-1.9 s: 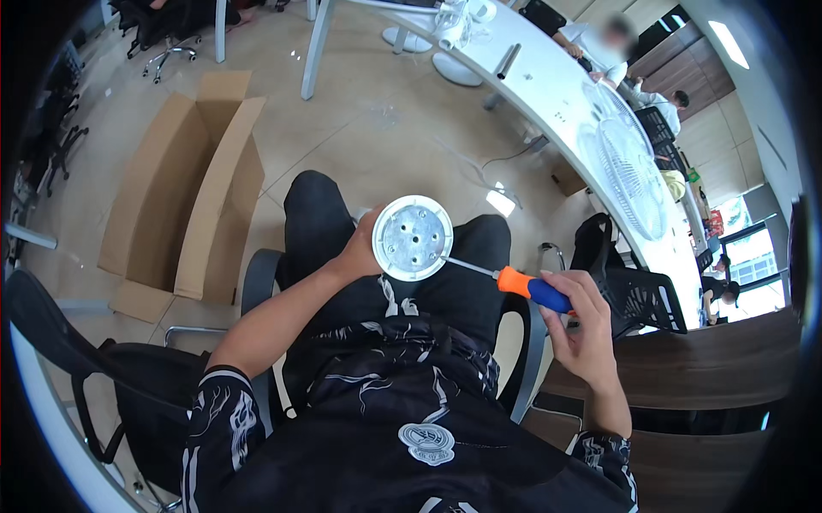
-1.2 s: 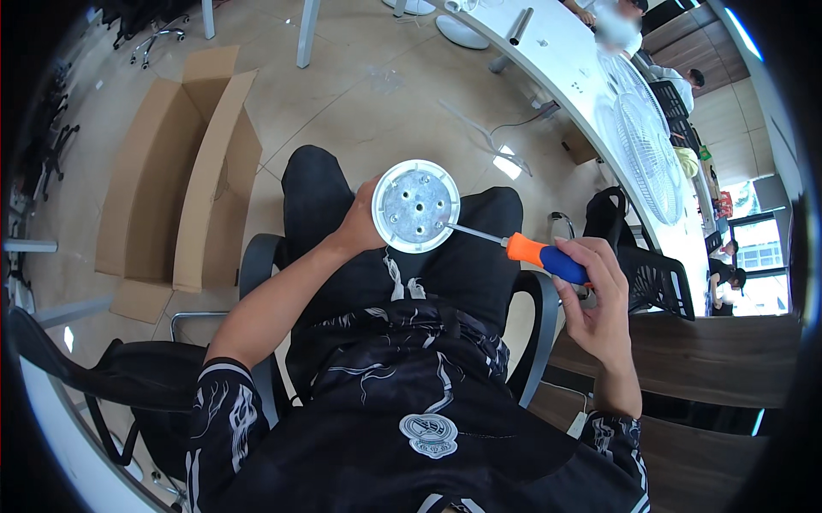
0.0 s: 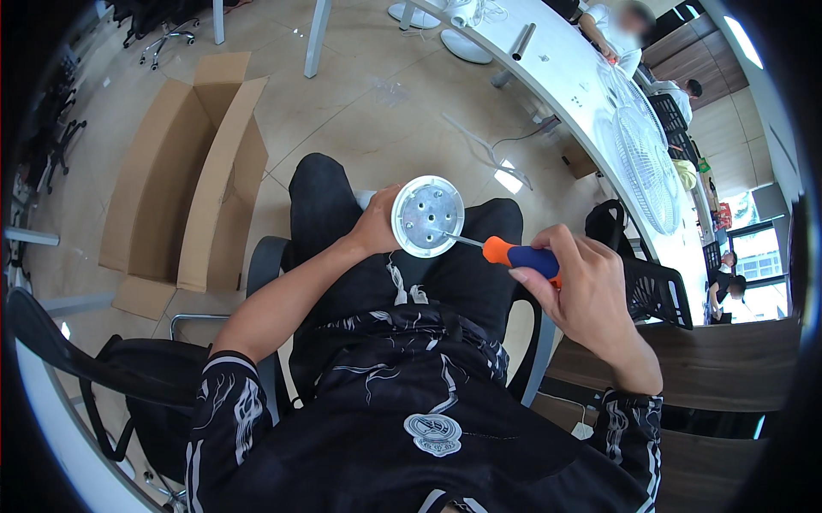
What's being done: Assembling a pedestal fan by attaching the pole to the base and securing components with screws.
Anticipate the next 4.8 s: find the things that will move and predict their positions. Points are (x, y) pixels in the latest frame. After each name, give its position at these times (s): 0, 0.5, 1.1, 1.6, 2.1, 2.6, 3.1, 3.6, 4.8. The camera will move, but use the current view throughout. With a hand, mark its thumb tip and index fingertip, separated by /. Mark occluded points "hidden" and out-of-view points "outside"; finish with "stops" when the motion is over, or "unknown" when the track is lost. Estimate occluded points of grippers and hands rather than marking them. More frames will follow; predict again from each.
orange and blue screwdriver: (501, 251) (501, 247) (504, 241) (494, 247) (496, 251) (494, 252) (519, 215) (502, 215) (496, 211)
right hand: (517, 280)/(546, 245) (513, 265)/(543, 234) (532, 258)/(550, 230) (515, 268)/(533, 239) (516, 279)/(532, 247) (517, 282)/(528, 248) (549, 243)/(560, 210) (531, 240)/(539, 208) (520, 240)/(544, 212)

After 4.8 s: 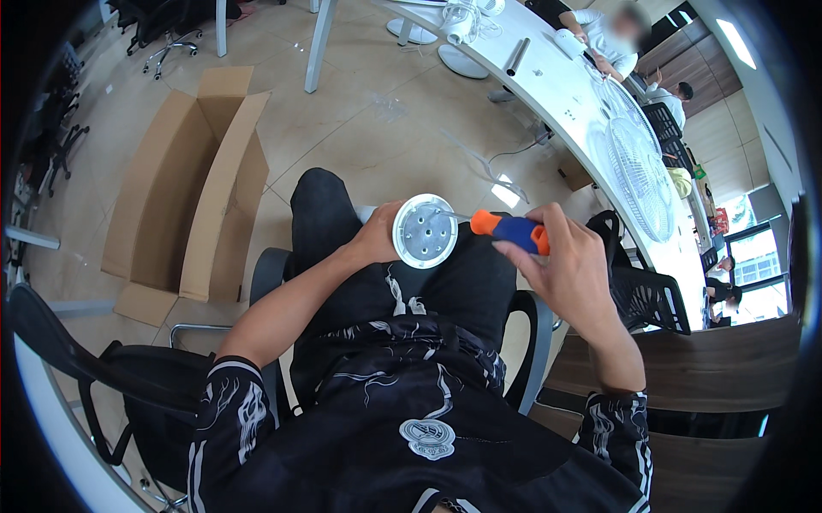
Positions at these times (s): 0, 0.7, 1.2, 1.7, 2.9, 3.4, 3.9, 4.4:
orange and blue screwdriver: (489, 223) (491, 222) (488, 216) (483, 211) (476, 207) (483, 204) (478, 201) (475, 194)
right hand: (512, 250)/(535, 223) (513, 236)/(533, 208) (506, 230)/(531, 202) (505, 227)/(525, 198) (493, 228)/(513, 194) (505, 211)/(521, 191) (512, 221)/(527, 192) (505, 207)/(504, 178)

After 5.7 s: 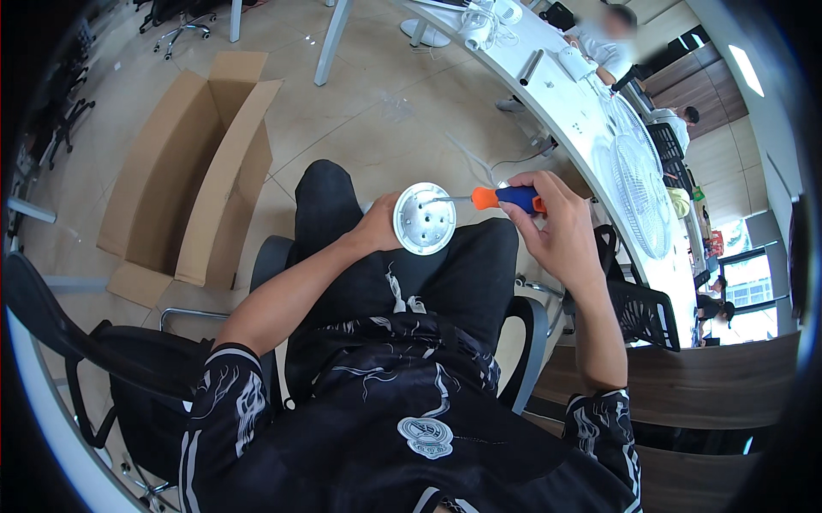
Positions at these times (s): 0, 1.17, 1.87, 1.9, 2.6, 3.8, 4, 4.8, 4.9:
orange and blue screwdriver: (488, 198) (462, 237) (463, 235) (463, 235) (458, 246) (459, 238) (448, 242) (447, 232) (449, 234)
right hand: (508, 206)/(523, 188) (491, 261)/(496, 241) (493, 255)/(498, 230) (492, 253)/(499, 226) (474, 268)/(497, 236) (480, 259)/(497, 226) (466, 266)/(479, 236) (472, 253)/(482, 224) (472, 251)/(485, 225)

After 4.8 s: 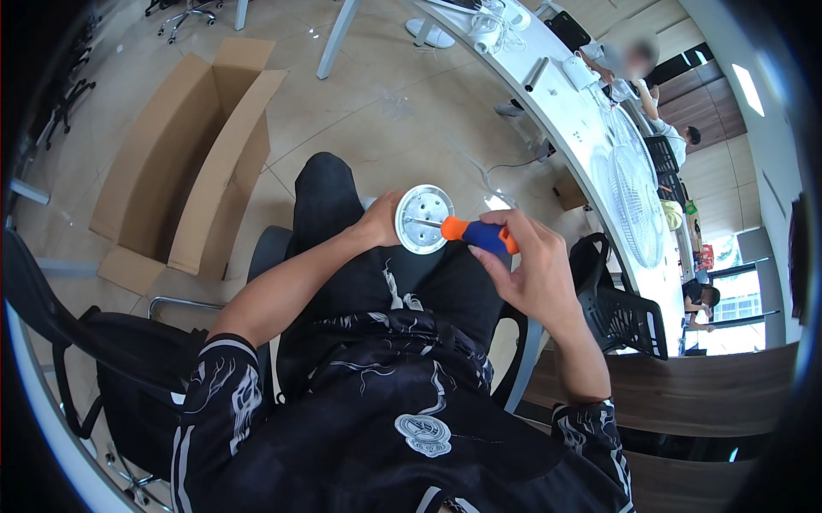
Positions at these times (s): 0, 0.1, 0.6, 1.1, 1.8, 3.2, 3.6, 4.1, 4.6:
white fan pedestal column: (420, 218) (422, 223) (421, 221) (420, 220) (419, 224) (410, 210) (417, 225) (449, 212) (488, 157)
orange and blue screwdriver: (457, 230) (458, 232) (465, 232) (450, 230) (447, 232) (521, 226) (525, 237) (468, 234) (514, 189)
left hand: (423, 234)/(424, 210) (424, 238)/(425, 214) (420, 236)/(422, 211) (421, 235)/(421, 210) (419, 235)/(419, 215) (408, 223)/(409, 201) (420, 238)/(426, 208) (436, 265)/(451, 257) (422, 207)/(428, 165)
right hand: (480, 252)/(493, 224) (480, 250)/(494, 225) (483, 254)/(487, 227) (485, 254)/(471, 228) (465, 255)/(468, 231) (531, 245)/(551, 225) (544, 251)/(523, 250) (462, 230)/(455, 241) (465, 202)/(481, 201)

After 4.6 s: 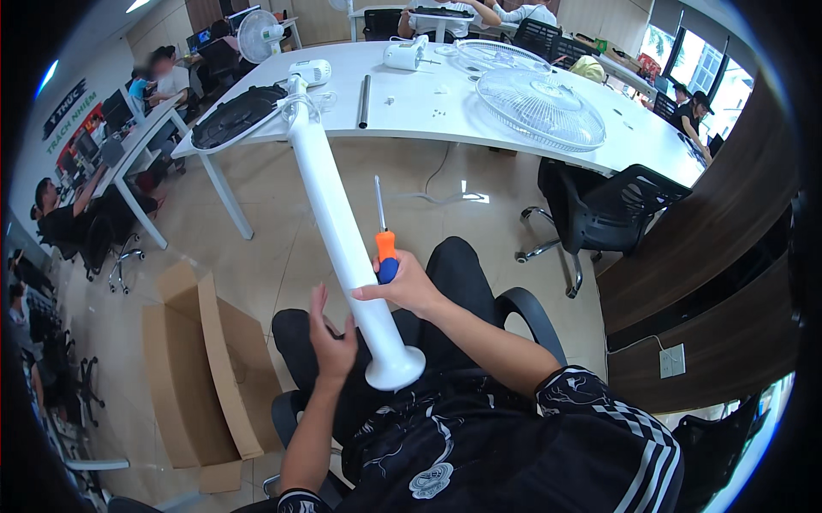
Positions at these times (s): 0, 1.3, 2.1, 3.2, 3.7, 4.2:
white fan pedestal column: (344, 244) (269, 287) (274, 296) (339, 293) (312, 294) (313, 300)
orange and blue screwdriver: (385, 244) (468, 113) stops
chrome metal tube: (365, 100) (365, 100) (365, 100) (412, 93) (482, 157) (453, 83)
left hand: (345, 314)/(317, 287) (329, 323)/(312, 307) (332, 332)/(317, 311) (352, 320)/(336, 306) (324, 312)/(305, 299) (325, 316)/(307, 300)
right hand: (355, 295)/(373, 275) (466, 120)/(477, 119) (352, 120)/(375, 115) (531, 175)/(531, 174) (620, 202)/(625, 166) (558, 189)/(536, 206)

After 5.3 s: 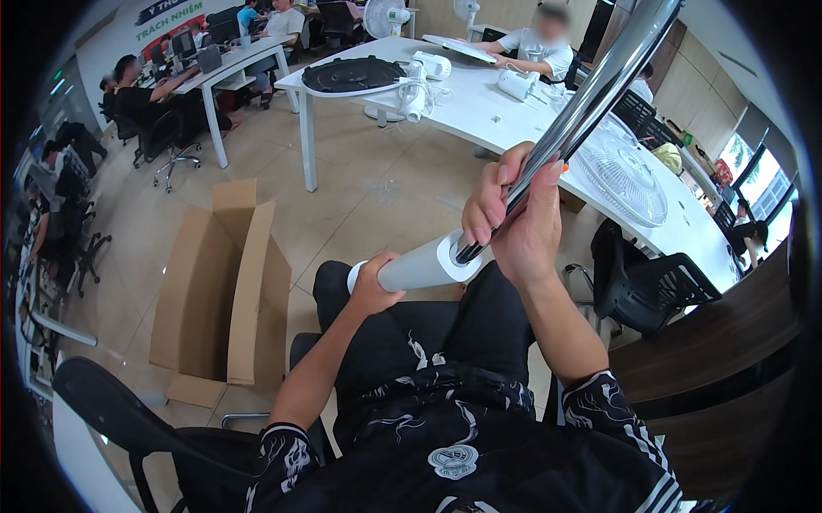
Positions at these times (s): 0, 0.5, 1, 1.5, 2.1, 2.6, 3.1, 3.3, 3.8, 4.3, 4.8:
white fan pedestal column: (411, 269) (413, 271) (408, 266) (408, 265) (410, 260) (395, 245) (392, 244) (392, 243) (393, 243) (391, 242) (380, 247)
chrome metal tube: (578, 118) (597, 133) (620, 154) (502, 84) (480, 83) (415, 97) (399, 136) (399, 139) (399, 140) (399, 141) (387, 152)
left hand: (404, 287)/(400, 265) (404, 289)/(402, 266) (399, 287)/(397, 264) (411, 303)/(407, 282) (417, 303)/(412, 288) (408, 293)/(406, 278) stops
right hand: (568, 161)/(504, 178) (576, 185)/(511, 188) (560, 216)/(504, 196) (465, 115)/(446, 131) (445, 121)/(440, 135) (449, 65)/(442, 63) (391, 149)/(378, 145) (392, 157)/(378, 150) (387, 144)/(390, 160) (392, 142)/(386, 161) (403, 169)/(392, 150)

